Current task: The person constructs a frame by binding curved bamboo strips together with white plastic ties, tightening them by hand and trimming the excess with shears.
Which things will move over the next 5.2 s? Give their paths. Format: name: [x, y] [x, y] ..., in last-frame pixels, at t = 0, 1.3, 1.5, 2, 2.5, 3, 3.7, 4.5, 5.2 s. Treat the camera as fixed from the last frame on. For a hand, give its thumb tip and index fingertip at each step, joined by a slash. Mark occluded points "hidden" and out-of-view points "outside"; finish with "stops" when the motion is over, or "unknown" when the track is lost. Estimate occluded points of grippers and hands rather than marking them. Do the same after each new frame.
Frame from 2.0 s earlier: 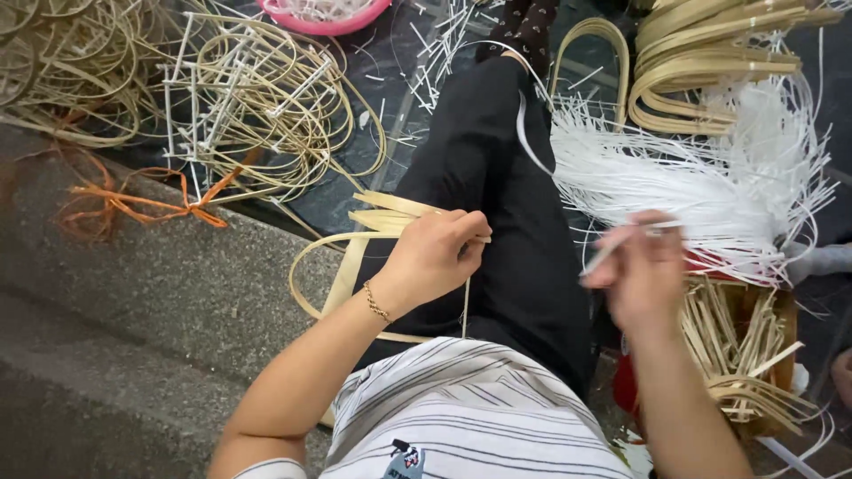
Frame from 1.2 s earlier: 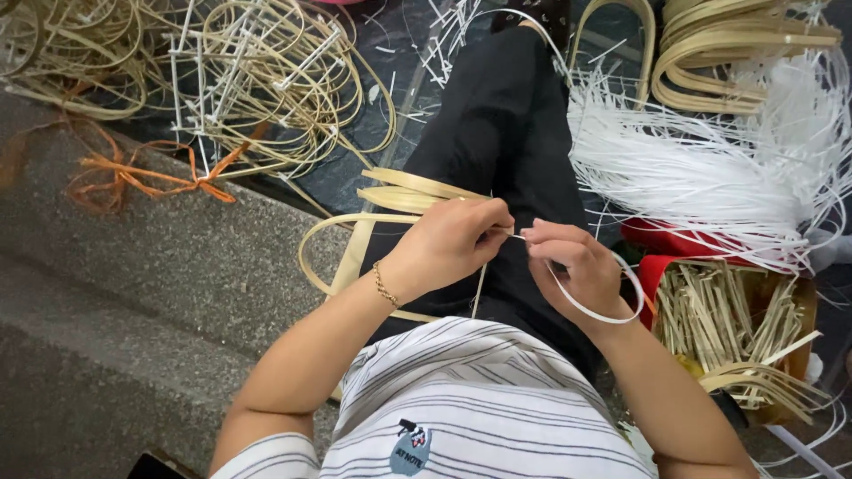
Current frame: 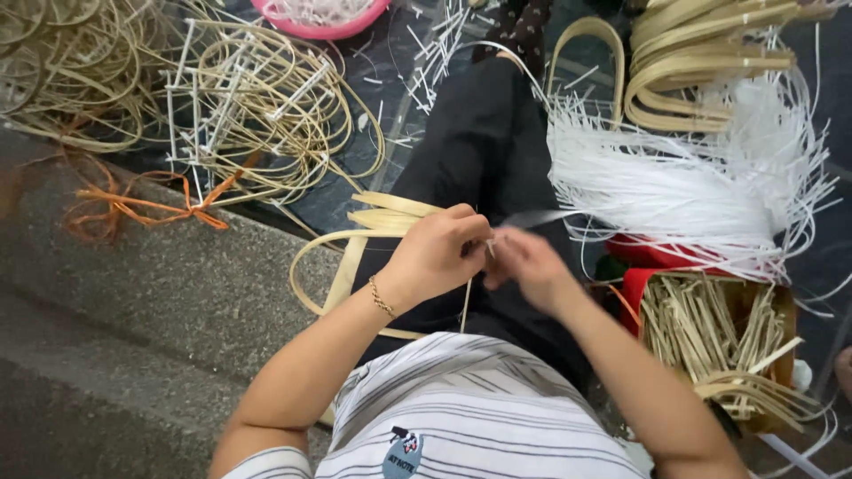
curved bamboo frame with crosspiece: [354, 234] [358, 238] [356, 234] [356, 237] [341, 236] [354, 237] [356, 247] [376, 264] [341, 251]
long white plastic tie: [522, 222] [518, 194] [543, 209] [515, 217] [509, 238] [502, 237] [497, 249] [467, 263] [597, 233]
left hand: [484, 249]/[486, 242] [491, 260]/[479, 250] [496, 265]/[480, 257] [487, 257]/[492, 237] [472, 232]/[479, 227] [487, 244]/[491, 243] [482, 248]/[488, 248] [461, 254]/[466, 251] [475, 246]/[474, 248]
right hand: [498, 246]/[484, 249] [495, 246]/[486, 221] [515, 228]/[507, 231] [474, 239]/[481, 243] [516, 231]/[513, 225] [500, 242]/[503, 239] [501, 264]/[504, 264] [457, 265]/[459, 256] [809, 216]/[809, 232]

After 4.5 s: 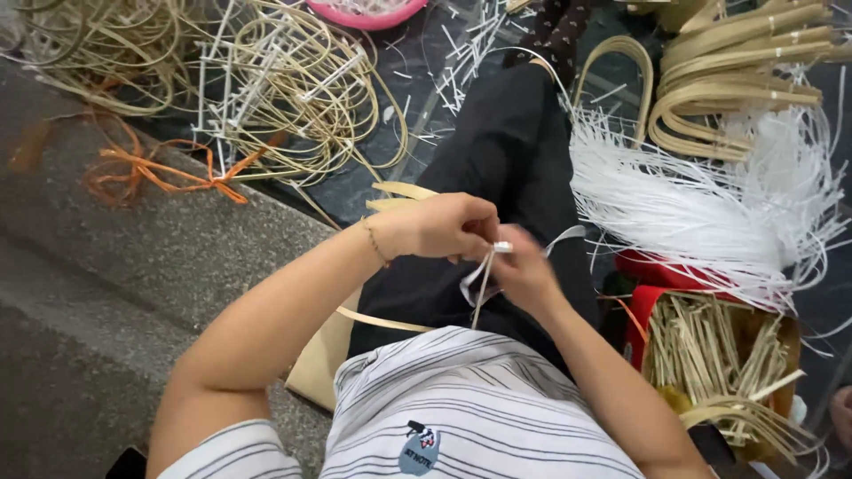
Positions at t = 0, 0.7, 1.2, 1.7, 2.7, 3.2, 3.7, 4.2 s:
curved bamboo frame with crosspiece: [399, 253] [366, 236] [378, 220] [388, 220] [380, 218] [465, 191] [441, 191] [448, 152]
long white plastic tie: [487, 262] [613, 247] [531, 189] [524, 141] [545, 221] [534, 158] [566, 186] [539, 193]
left hand: [486, 251]/[490, 248] [500, 244]/[498, 247] [503, 216]/[495, 213] [501, 236]/[504, 228] [473, 230]/[491, 213] [487, 165]/[481, 169] [473, 164]/[474, 175] [434, 152]/[423, 158]
right hand: [478, 262]/[479, 254] [832, 250]/[832, 266] [527, 198]/[511, 229] [507, 175]/[504, 197] [499, 193]/[488, 200] [629, 175]/[604, 168] [499, 208]/[471, 209] [729, 242]/[677, 243]

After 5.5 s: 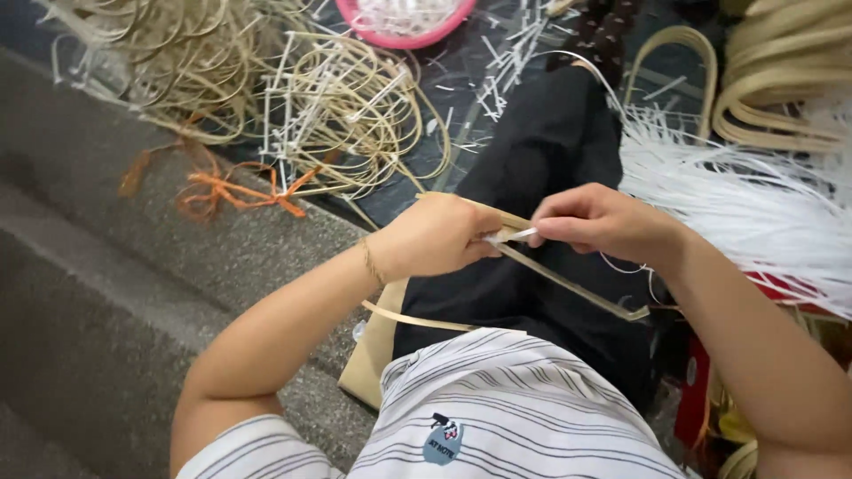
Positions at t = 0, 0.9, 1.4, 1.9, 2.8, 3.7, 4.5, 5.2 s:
curved bamboo frame with crosspiece: [490, 243] [484, 237] [493, 264] [495, 246] [514, 269] [524, 273] [510, 248] [515, 267]
long white plastic tie: [526, 234] [594, 299] [517, 238] [528, 239] [537, 241] [554, 275] [517, 297] [513, 300]
left hand: [494, 255]/[494, 238] [490, 256]/[486, 234] [491, 278]/[487, 267] [491, 256]/[495, 245] [523, 289]/[519, 274] [531, 294]/[538, 277] [515, 256]/[506, 242] [505, 276]/[505, 262]
right hand: [538, 228]/[532, 247] [480, 246]/[467, 245] [524, 233]/[514, 243] [544, 252]/[539, 258] [542, 237]/[528, 240] [570, 264]/[557, 258] [530, 339]/[524, 336] [542, 260]/[516, 259]

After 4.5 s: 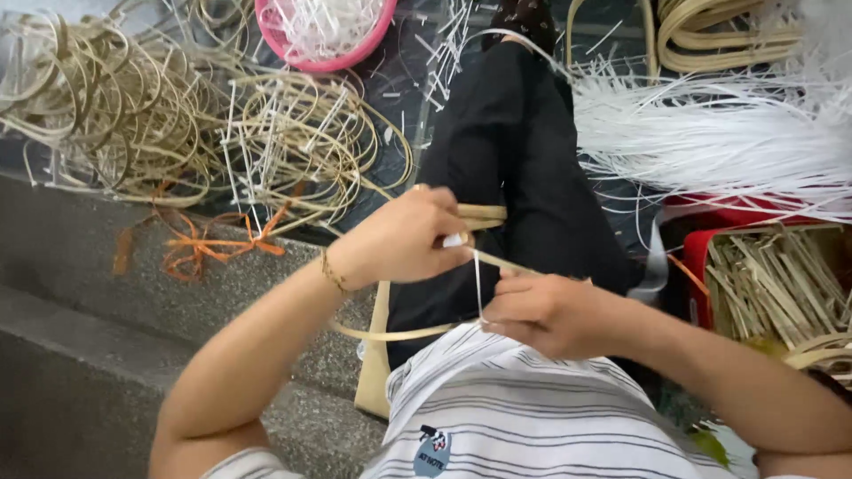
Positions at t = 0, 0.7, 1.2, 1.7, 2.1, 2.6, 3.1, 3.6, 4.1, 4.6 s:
curved bamboo frame with crosspiece: [461, 246] [470, 263] [480, 264] [478, 247] [485, 258] [479, 261] [483, 265] [485, 283] [484, 281] [483, 253]
long white plastic tie: [479, 293] [490, 291] [493, 259] [495, 285] [520, 275] [512, 228] [506, 231] [496, 282] [512, 261] [518, 280]
left hand: [466, 254]/[457, 240] [462, 274]/[460, 261] [486, 277]/[485, 263] [477, 258]/[472, 247] [488, 269]/[470, 261] [483, 270]/[469, 263] [480, 276]/[466, 266] [494, 305]/[484, 289] [475, 293]/[470, 285] [470, 266]/[462, 261]
right hand: [499, 332]/[494, 330] [509, 246]/[485, 250] [506, 253]/[511, 244] [522, 318]/[514, 315] [540, 284]/[520, 275] [538, 220]/[528, 235] [521, 227]/[516, 232] [506, 276]/[499, 280] [527, 262]/[540, 274] [532, 289]/[517, 289]

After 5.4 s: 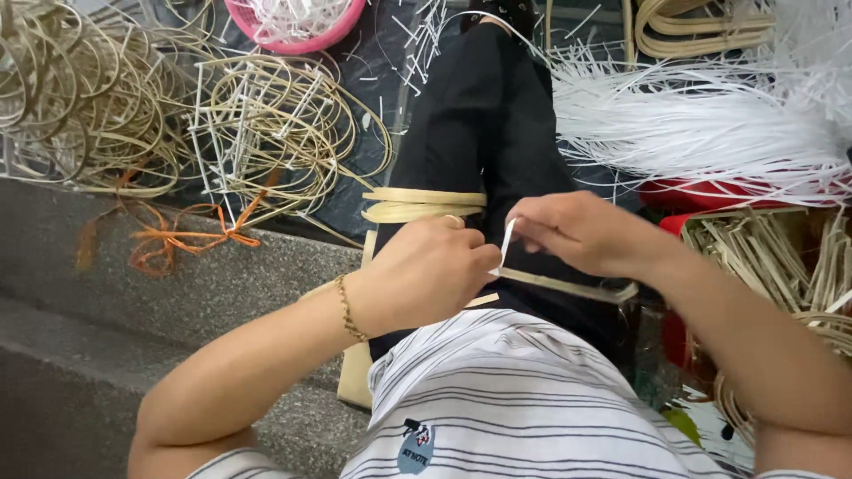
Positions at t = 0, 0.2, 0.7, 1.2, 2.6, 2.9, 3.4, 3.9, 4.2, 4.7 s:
curved bamboo frame with crosspiece: [490, 271] [484, 246] [473, 296] [476, 249] [477, 261] [475, 260] [470, 297] [470, 284] [464, 242] [460, 259]
long white plastic tie: [507, 239] [494, 272] [565, 241] [514, 285] [500, 284] [525, 252] [514, 310] [504, 294] [489, 268] [492, 283]
left hand: [488, 284]/[479, 273] [471, 264]/[485, 247] [475, 310]/[472, 299] [475, 270]/[469, 258] [489, 269]/[470, 266] [482, 268]/[463, 266] [489, 320]/[469, 309] [482, 293]/[481, 284] [466, 257]/[454, 255] [476, 278]/[473, 273]
right hand: [516, 239]/[510, 247] [512, 297]/[499, 306] [507, 273]/[482, 279] [535, 294]/[532, 315] [520, 309]/[505, 304] [536, 260]/[530, 270] [512, 284]/[498, 294] [505, 307]/[499, 312] [514, 306]/[512, 312] [501, 305]/[487, 307]

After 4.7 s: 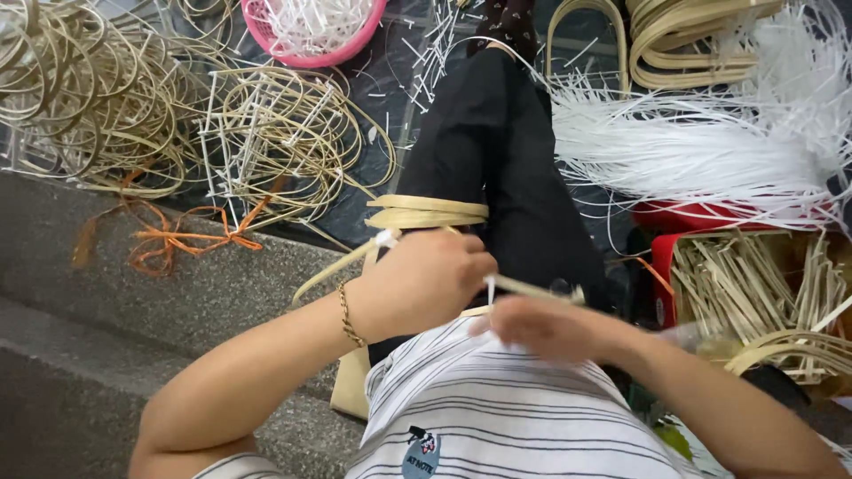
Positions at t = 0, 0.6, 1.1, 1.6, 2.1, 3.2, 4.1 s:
curved bamboo frame with crosspiece: [459, 267] [450, 269] [450, 254] [451, 263] [446, 271] [441, 288] [429, 267]
long white plastic tie: [490, 293] [501, 253] [489, 280] [491, 299] [492, 286] [503, 321] [490, 294]
left hand: [475, 286]/[472, 282] [476, 292]/[459, 285] [477, 270]/[461, 271] [487, 280]/[471, 277] [489, 299]/[477, 290] [488, 330]/[474, 313] [486, 296]/[480, 291]
right hand: [499, 314]/[485, 316] [512, 267]/[512, 283] [519, 307]/[497, 305] [505, 323]/[493, 330] [499, 288]/[490, 296] [505, 298]/[512, 321] [499, 311]/[486, 309]

